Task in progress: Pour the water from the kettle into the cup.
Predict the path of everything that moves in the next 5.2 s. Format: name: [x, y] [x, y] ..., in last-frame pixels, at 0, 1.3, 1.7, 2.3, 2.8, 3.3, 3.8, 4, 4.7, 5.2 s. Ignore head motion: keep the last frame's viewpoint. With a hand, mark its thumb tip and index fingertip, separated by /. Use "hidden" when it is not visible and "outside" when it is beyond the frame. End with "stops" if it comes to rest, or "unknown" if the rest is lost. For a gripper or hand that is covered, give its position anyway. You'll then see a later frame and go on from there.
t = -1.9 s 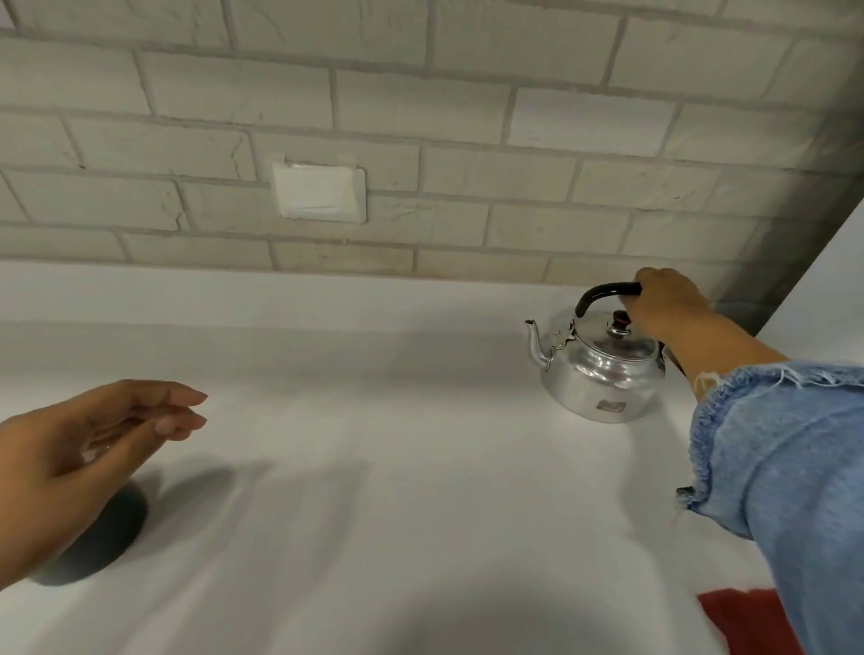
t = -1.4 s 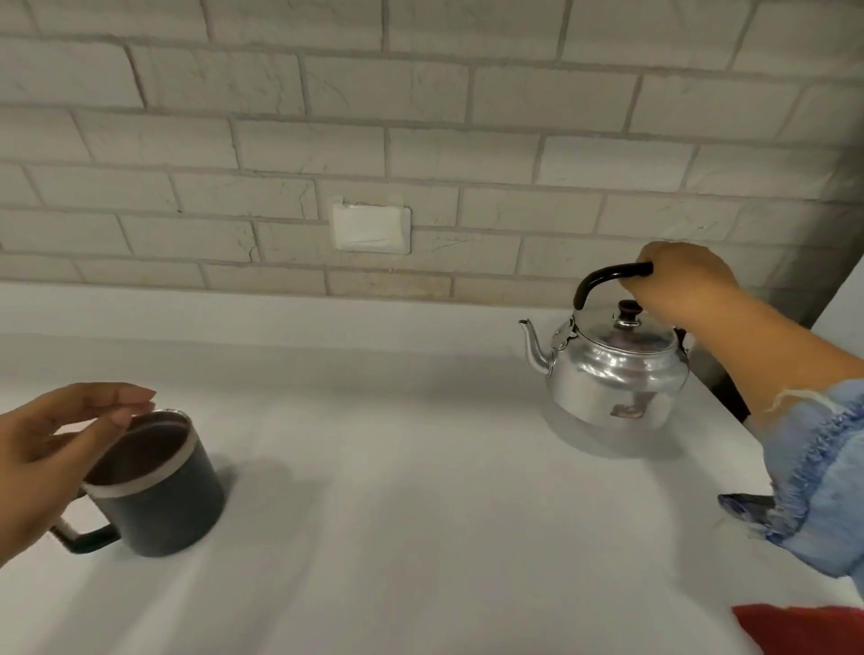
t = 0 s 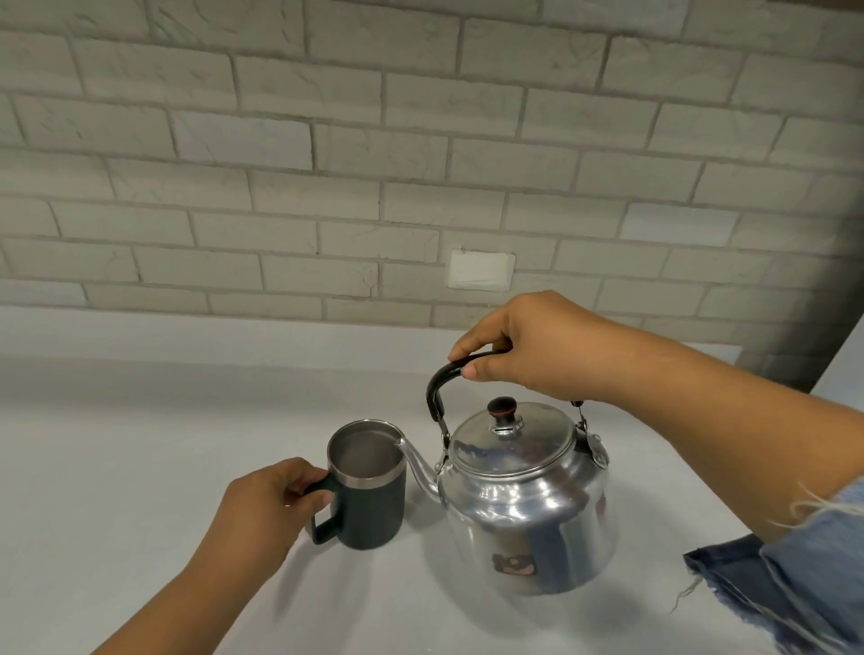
silver kettle with black handle: [527, 497] [548, 503] [553, 501] [564, 499] [571, 496] [581, 491] [584, 489] [584, 490] [591, 484] [589, 480]
right hand: [457, 364]/[440, 352] [441, 367]/[431, 359] [443, 362]/[433, 356] [439, 355]/[432, 351] [441, 349]/[434, 346] [441, 349]/[437, 347] [438, 348]/[432, 347] stops

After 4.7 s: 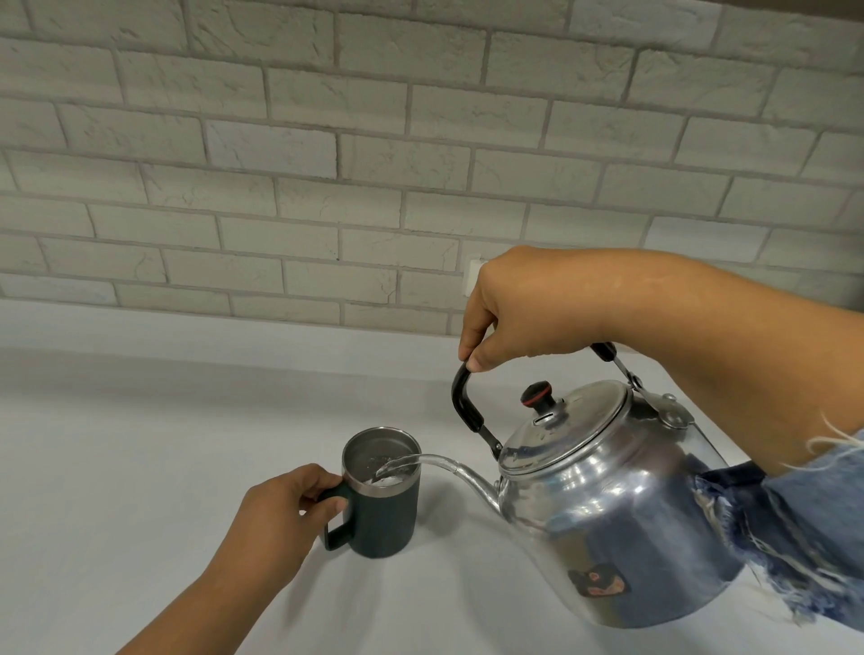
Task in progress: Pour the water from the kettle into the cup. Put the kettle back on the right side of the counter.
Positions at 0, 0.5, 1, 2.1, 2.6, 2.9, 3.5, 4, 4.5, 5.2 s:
silver kettle with black handle: [612, 506] [611, 502] [601, 501] [533, 518] [612, 522] [709, 503] [745, 448] [724, 407] stops
left hand: [341, 501]/[346, 489] [341, 501]/[348, 493] [340, 501]/[347, 490] [342, 502]/[348, 493] [348, 496]/[346, 480] [427, 461]/[430, 444] [570, 516]/[568, 504] [576, 508]/[552, 476] [544, 534]/[532, 518] [564, 493]/[564, 471]
right hand: [458, 359]/[454, 357] [452, 357]/[448, 355] [449, 360]/[446, 358] [478, 385]/[469, 372] [589, 403]/[601, 405] [693, 389]/[702, 391] [744, 374]/[751, 373] [740, 356]/[739, 353] [752, 389]/[752, 381] [801, 429]/[789, 426]

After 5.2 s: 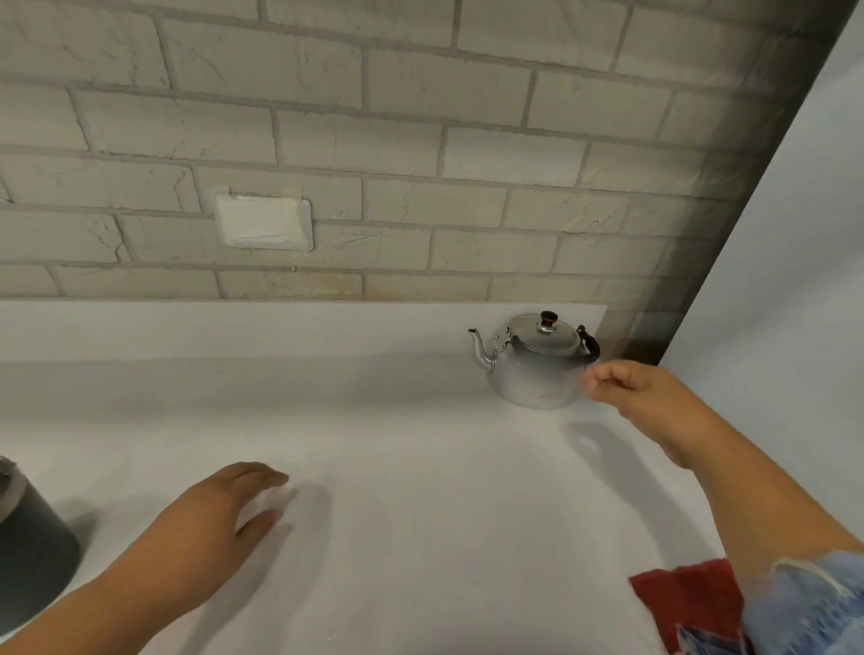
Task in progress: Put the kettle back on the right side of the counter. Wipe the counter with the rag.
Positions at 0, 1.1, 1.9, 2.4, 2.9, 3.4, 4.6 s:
red rag: [695, 604] outside [722, 561] [588, 473] [441, 491] [565, 457] [361, 405]
left hand: [282, 503]/[298, 471] outside/[380, 637] [229, 616]/[257, 587] [216, 600]/[234, 548] [210, 587]/[243, 540] [212, 587]/[242, 528] [195, 592]/[224, 523]
right hand: [586, 383]/[575, 381] outside/[704, 609] [676, 552]/[687, 516] [594, 457]/[603, 433] [410, 510]/[414, 475] [545, 440]/[563, 425] [344, 421]/[335, 394]

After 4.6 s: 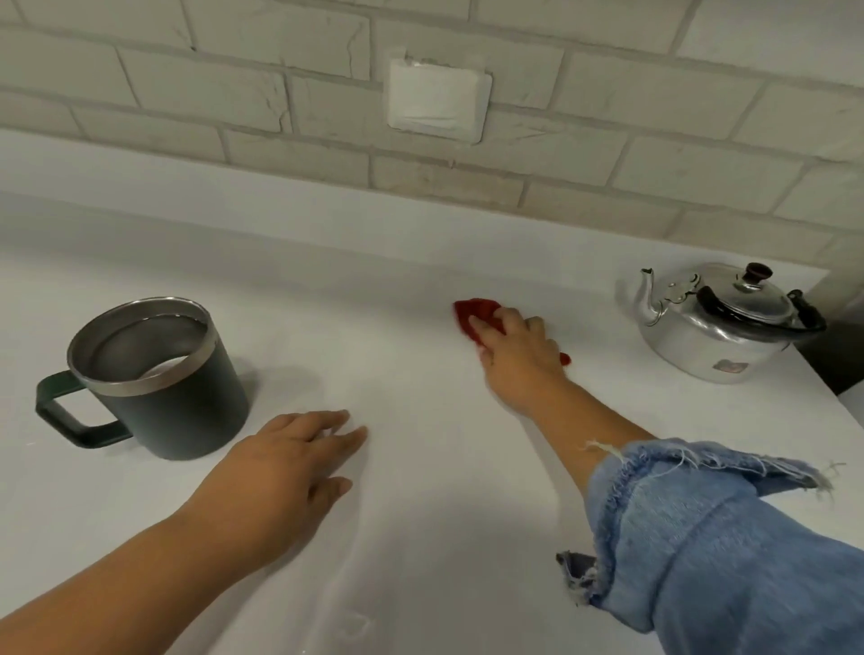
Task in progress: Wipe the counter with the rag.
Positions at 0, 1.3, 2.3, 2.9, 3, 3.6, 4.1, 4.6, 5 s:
red rag: [497, 328] [338, 348] [429, 506] [594, 541] [525, 605] outside outside [408, 603] [481, 414]
left hand: [355, 472]/[375, 414] [306, 461]/[331, 412] [197, 548]/[236, 500] [201, 542]/[243, 489] [202, 543]/[241, 493] [194, 561]/[232, 497] [164, 574]/[207, 518] [84, 595]/[133, 538] [38, 586]/[88, 522]
right hand: [482, 341]/[475, 310] [349, 366]/[315, 354] [421, 534]/[399, 484] [575, 561]/[567, 502] [502, 628]/[488, 553] outside/[584, 620] outside [437, 576]/[386, 524] [461, 404]/[473, 369]

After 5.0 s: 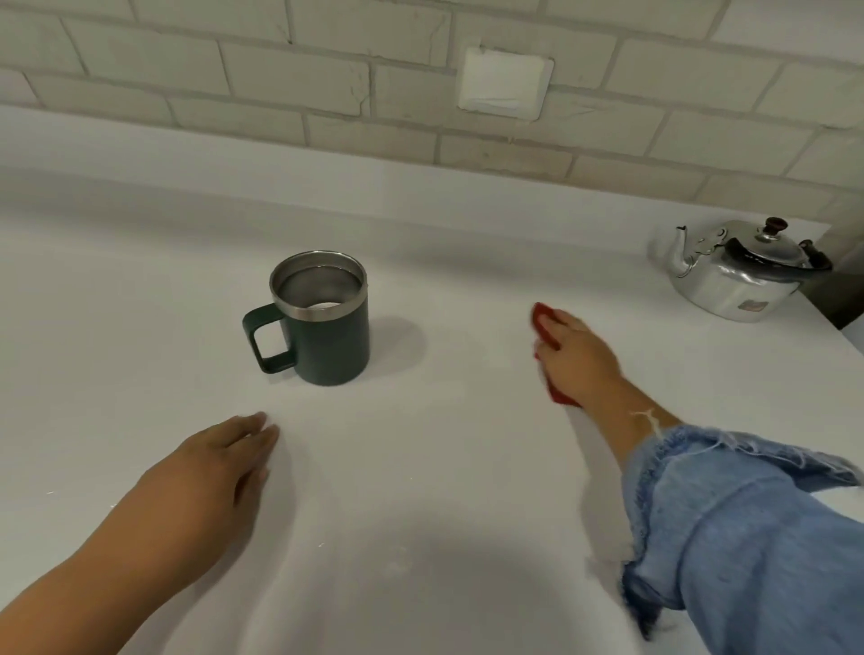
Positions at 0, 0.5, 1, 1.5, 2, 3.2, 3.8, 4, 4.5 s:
red rag: [552, 351] [412, 452] [594, 442] [419, 470] [409, 457] [524, 569] [350, 508] [230, 481] [331, 441]
left hand: [258, 470]/[276, 430] [250, 466]/[273, 437] [279, 488]/[283, 411] [241, 505]/[258, 410] [205, 515]/[219, 425] [561, 614]/[564, 526] [364, 542]/[382, 474] [243, 507]/[256, 451] [331, 471]/[358, 411]
right hand: [537, 342]/[541, 316] [410, 440]/[367, 428] [582, 431]/[569, 395] [434, 439]/[405, 405] [400, 471]/[403, 418] [737, 527]/[752, 489] [732, 530]/[751, 493] [731, 533]/[750, 496] [422, 480]/[437, 434]

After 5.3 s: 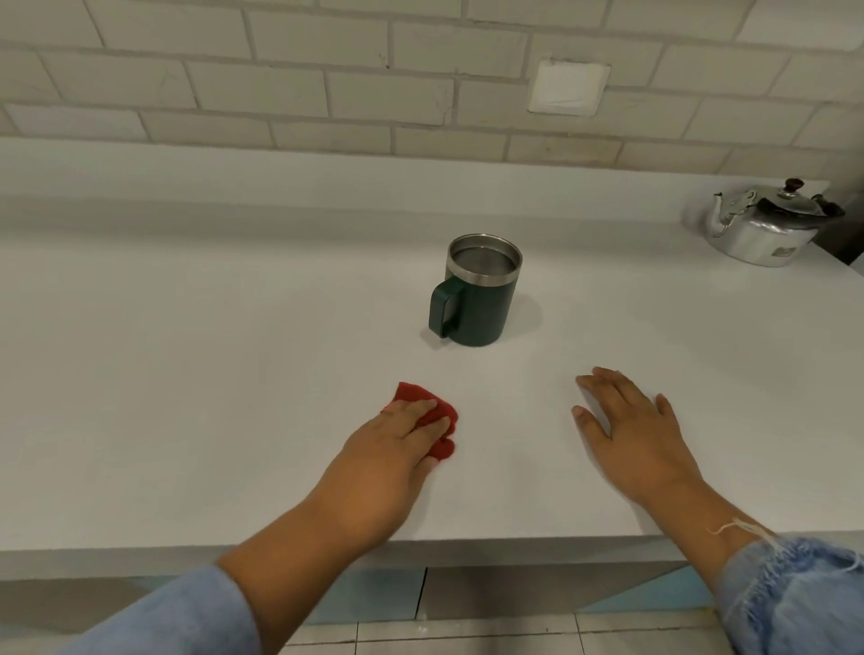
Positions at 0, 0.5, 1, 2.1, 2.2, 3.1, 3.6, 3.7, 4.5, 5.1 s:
red rag: [428, 417] [397, 435] [356, 371] [327, 279] [279, 293] [205, 290] [290, 274] [337, 294] [362, 372] [394, 404]
left hand: [438, 446]/[448, 402] [352, 379]/[358, 336] [113, 427]/[110, 406] [101, 425]/[100, 380] [100, 425]/[99, 380] [95, 424]/[99, 382] [91, 425]/[94, 377] [92, 425]/[95, 377] [104, 427]/[95, 378] [54, 460]/[40, 411]
right hand: [585, 407]/[581, 373] [386, 427]/[399, 370] [341, 376]/[365, 332] [314, 285]/[319, 266] [283, 301]/[266, 281] [217, 299]/[191, 284] [290, 270]/[263, 245] [330, 290]/[323, 268] [354, 398]/[355, 361] [384, 397]/[377, 365]

